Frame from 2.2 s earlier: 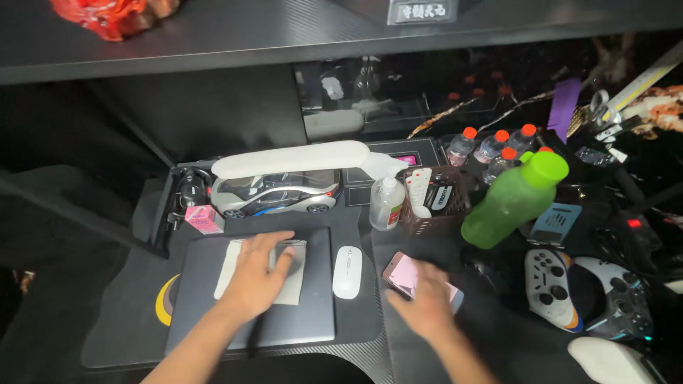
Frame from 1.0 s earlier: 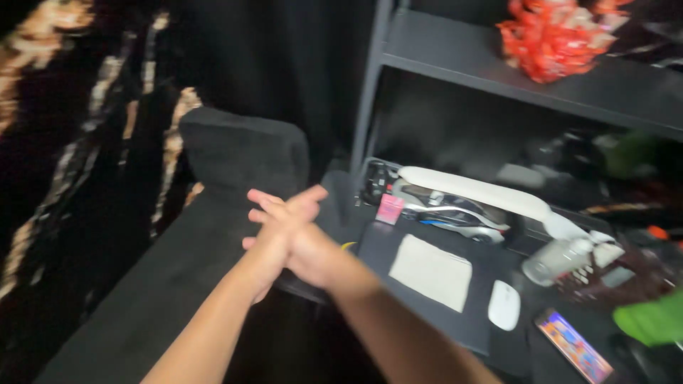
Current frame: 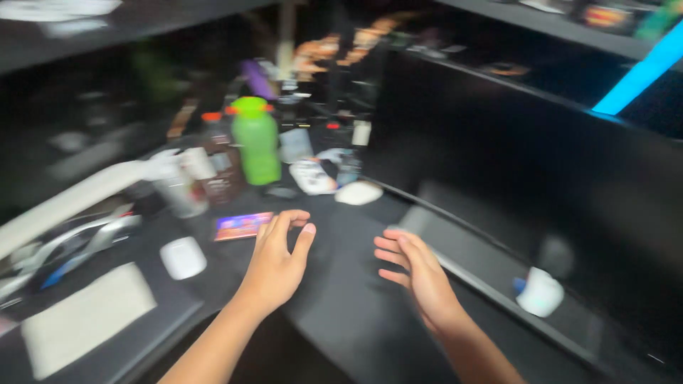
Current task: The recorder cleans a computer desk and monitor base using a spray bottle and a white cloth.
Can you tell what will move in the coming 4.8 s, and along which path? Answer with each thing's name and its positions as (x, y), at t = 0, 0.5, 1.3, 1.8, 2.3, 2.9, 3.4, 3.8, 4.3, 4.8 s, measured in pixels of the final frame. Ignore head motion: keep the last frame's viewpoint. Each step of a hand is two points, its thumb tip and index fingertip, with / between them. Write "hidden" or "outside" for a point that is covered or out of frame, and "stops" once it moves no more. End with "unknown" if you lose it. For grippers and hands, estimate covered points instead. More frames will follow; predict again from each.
blue spray bottle with white top: hidden outside outside (600, 342) (425, 272) (363, 245) (353, 244) (338, 249) (346, 240) (352, 235)
left hand: (311, 231)/(304, 218) (608, 262)/(600, 256) outside (665, 293)/(627, 246) (409, 215)/(396, 205) (264, 207)/(266, 204) (258, 189)/(259, 197) (257, 184)/(260, 187) (262, 185)/(265, 186) (266, 180)/(270, 181)
right hand: (402, 240)/(382, 237) outside outside (589, 306)/(568, 288) (393, 234)/(384, 243) (330, 215)/(340, 226) (325, 215)/(339, 235) (310, 228)/(324, 244) (319, 209)/(330, 222) (320, 197)/(339, 209)

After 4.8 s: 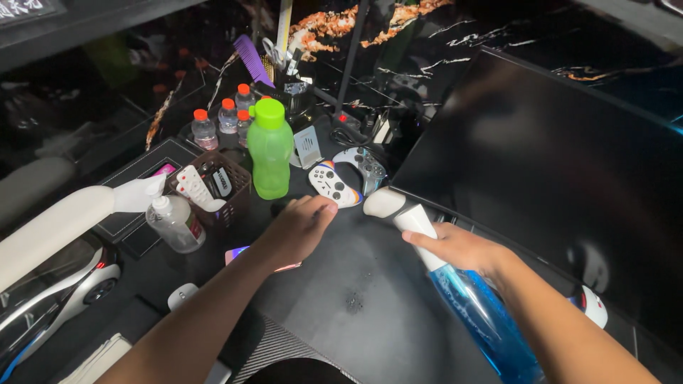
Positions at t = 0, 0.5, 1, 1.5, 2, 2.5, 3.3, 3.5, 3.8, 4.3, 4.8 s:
blue spray bottle with white top: (464, 297) (483, 307) (419, 263) (298, 181) (268, 181) stops
folded white cloth: (98, 361) (98, 361) (98, 361) (98, 361) (98, 361) (98, 361) outside outside (173, 269) (369, 249) (401, 239)
left hand: (331, 213)/(331, 210) (339, 218)/(340, 213) (309, 203)/(311, 204) (206, 228)/(209, 226) (137, 274)/(142, 271) (91, 377)/(71, 365) outside outside/(62, 383) (165, 314)/(160, 292) (356, 306)/(352, 284) (272, 281)/(266, 258)
right hand: (406, 237)/(414, 244) (421, 242)/(430, 256) (387, 218)/(388, 193) (284, 172)/(299, 140) (256, 173)/(275, 143) (260, 181)/(283, 149) (301, 225)/(302, 221) (292, 251)/(289, 250) (240, 296)/(219, 300) (379, 239)/(365, 240) (404, 231)/(400, 238)

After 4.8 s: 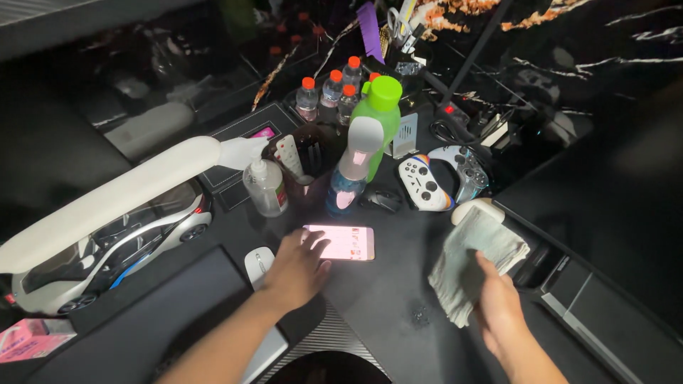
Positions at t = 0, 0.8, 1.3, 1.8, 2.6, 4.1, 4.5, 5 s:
folded white cloth: (475, 261) (478, 251) (470, 236) (469, 242) (479, 260) (552, 301) (478, 263) (460, 279)
left hand: (327, 266)/(327, 242) (324, 281)/(345, 258) (314, 270)/(317, 249) (323, 270)/(329, 248) (320, 270)/(325, 245) (363, 313)/(399, 260) (365, 311)/(403, 261) (360, 313)/(397, 263)
right hand: (483, 255)/(473, 259) (487, 245)/(480, 256) (479, 228)/(471, 229) (478, 233)/(468, 231) (487, 251)/(478, 248) (562, 290)/(552, 291) (452, 279)/(457, 247) (420, 307)/(423, 258)

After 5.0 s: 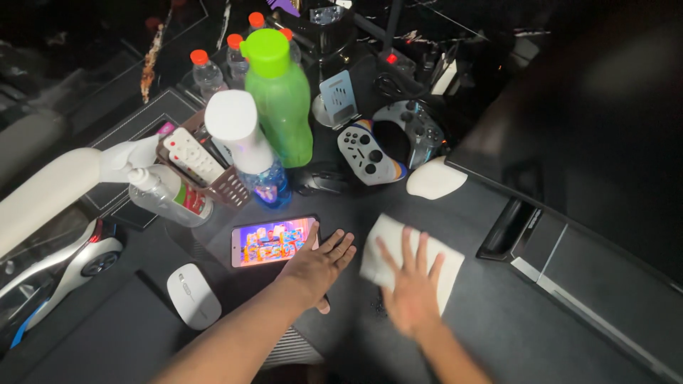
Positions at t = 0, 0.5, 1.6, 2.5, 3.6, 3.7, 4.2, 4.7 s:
folded white cloth: (412, 263) (423, 251) (512, 347) (444, 348) (396, 283) (382, 320) (400, 272) (430, 249)
left hand: (320, 314)/(352, 248) (323, 316)/(356, 248) (323, 316)/(358, 249) (333, 281)/(359, 237) (336, 242)/(389, 217) stops
right hand: (385, 291)/(378, 237) (400, 272)/(396, 220) (474, 362)/(491, 310) (412, 367)/(428, 304) (369, 312)/(373, 247) (360, 358)/(357, 283) (369, 297)/(385, 235) (404, 268)/(425, 218)

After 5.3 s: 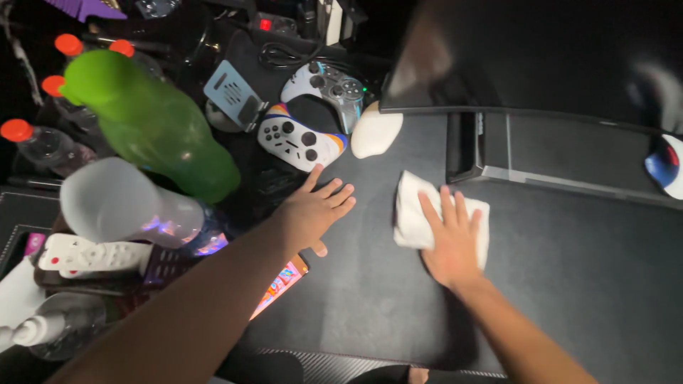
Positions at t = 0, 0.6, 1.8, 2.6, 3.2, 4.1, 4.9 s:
folded white cloth: (441, 221) (530, 255) (422, 233) (407, 224) (415, 203) (397, 291) (401, 291)
right hand: (426, 247)/(422, 195) (496, 271)/(509, 225) (392, 251)/(398, 203) (381, 251)/(376, 199) (390, 223)/(391, 172) (385, 327)/(365, 261) (398, 329)/(364, 265)

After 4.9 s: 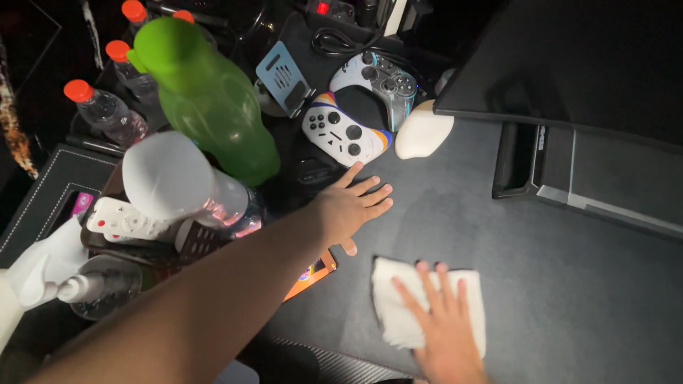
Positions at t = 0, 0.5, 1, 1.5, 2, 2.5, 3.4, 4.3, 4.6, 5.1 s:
folded white cloth: (429, 306) (432, 267) (465, 226) (487, 324) (445, 278) (571, 294) (527, 273) (459, 302) (600, 307) (596, 314)
left hand: (345, 251)/(389, 201) (346, 253)/(389, 202) (345, 254)/(388, 204) (346, 252)/(390, 202) (345, 252)/(389, 203) (345, 251)/(389, 203) (347, 249)/(392, 200) (348, 249)/(394, 200) (350, 247)/(395, 198) (376, 247)/(394, 197)
right hand: (419, 344)/(394, 272) (412, 304)/(403, 236) (438, 246)/(446, 192) (464, 354)/(457, 296) (416, 304)/(419, 242) (531, 298)/(551, 254) (491, 277)/(521, 239) (443, 332)/(432, 274) (562, 309)/(587, 271) (555, 324)/(572, 277)

